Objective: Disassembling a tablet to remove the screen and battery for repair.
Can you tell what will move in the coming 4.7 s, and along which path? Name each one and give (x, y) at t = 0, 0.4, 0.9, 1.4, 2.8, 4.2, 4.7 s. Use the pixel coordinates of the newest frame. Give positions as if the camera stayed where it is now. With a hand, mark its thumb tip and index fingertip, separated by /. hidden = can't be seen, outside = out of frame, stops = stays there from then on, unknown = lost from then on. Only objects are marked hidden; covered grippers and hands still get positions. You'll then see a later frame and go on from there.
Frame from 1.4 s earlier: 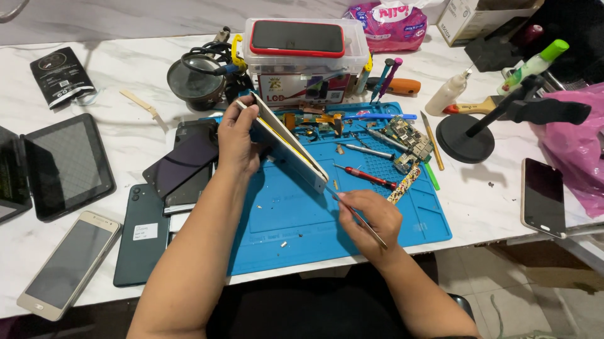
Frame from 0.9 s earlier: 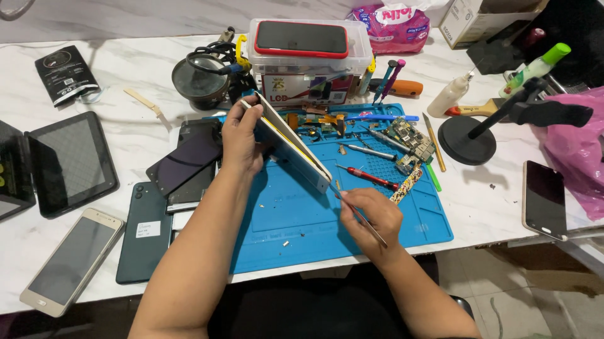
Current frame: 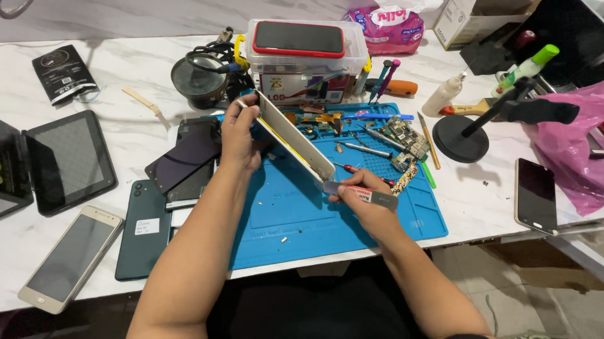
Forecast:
white tablet body with green circuit board: (285, 151) (285, 150) (291, 163) (290, 158) (312, 164) (299, 152) (298, 153)
white tablet back cover: (295, 137) (294, 137) (316, 145) (361, 135) (336, 142) stops
flat silver battery with yellow edges: hidden hidden (292, 167) (283, 165) (309, 175) (274, 224) (368, 140)
thin metal pry tool with red label: (361, 194) (361, 212) (366, 215) (417, 189) (371, 142) (294, 213) (360, 177)
left hand: (255, 110)/(253, 100) (255, 111)/(253, 100) (262, 138)/(269, 98) (271, 118)/(274, 105) (292, 136)/(315, 115) (283, 119)/(278, 106) (275, 110)/(272, 97)
right hand: (337, 193)/(341, 191) (336, 196)/(338, 194) (348, 187)/(342, 174) (402, 176)/(413, 159) (348, 140)/(344, 135) (279, 227)/(289, 199) (369, 143)/(363, 145)

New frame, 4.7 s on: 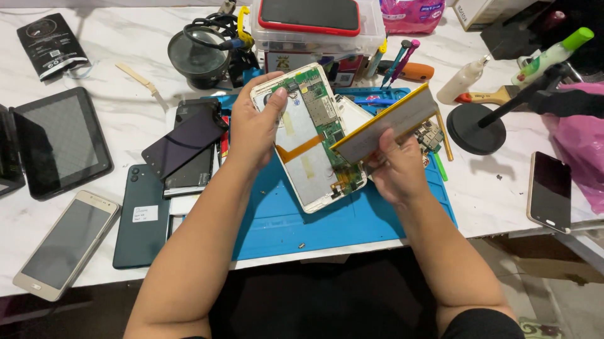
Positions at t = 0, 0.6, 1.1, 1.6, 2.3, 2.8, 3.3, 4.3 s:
white tablet body with green circuit board: (310, 137) (303, 140) (315, 165) (313, 181) stops
flat silver battery with yellow edges: (385, 125) (395, 129) (373, 118) (345, 131) (337, 130) (347, 126) (357, 139) (120, 286)
thin metal pry tool with red label: (374, 165) (375, 183) (386, 159) (369, 148) (388, 147) (392, 147) (395, 159) (402, 142)
left hand: (286, 89)/(282, 74) (289, 93)/(282, 76) (300, 123)/(293, 109) (327, 129)/(330, 125) (336, 138)/(328, 149) (332, 131)/(326, 95) (308, 109)/(338, 125) (77, 300)/(89, 283)
right hand: (387, 129)/(379, 131) (394, 121)/(388, 135) (380, 128)/(387, 122) (345, 145)/(352, 133) (378, 129)/(368, 132) (359, 142)/(366, 138) (371, 148)/(371, 159) (388, 139)/(401, 131)

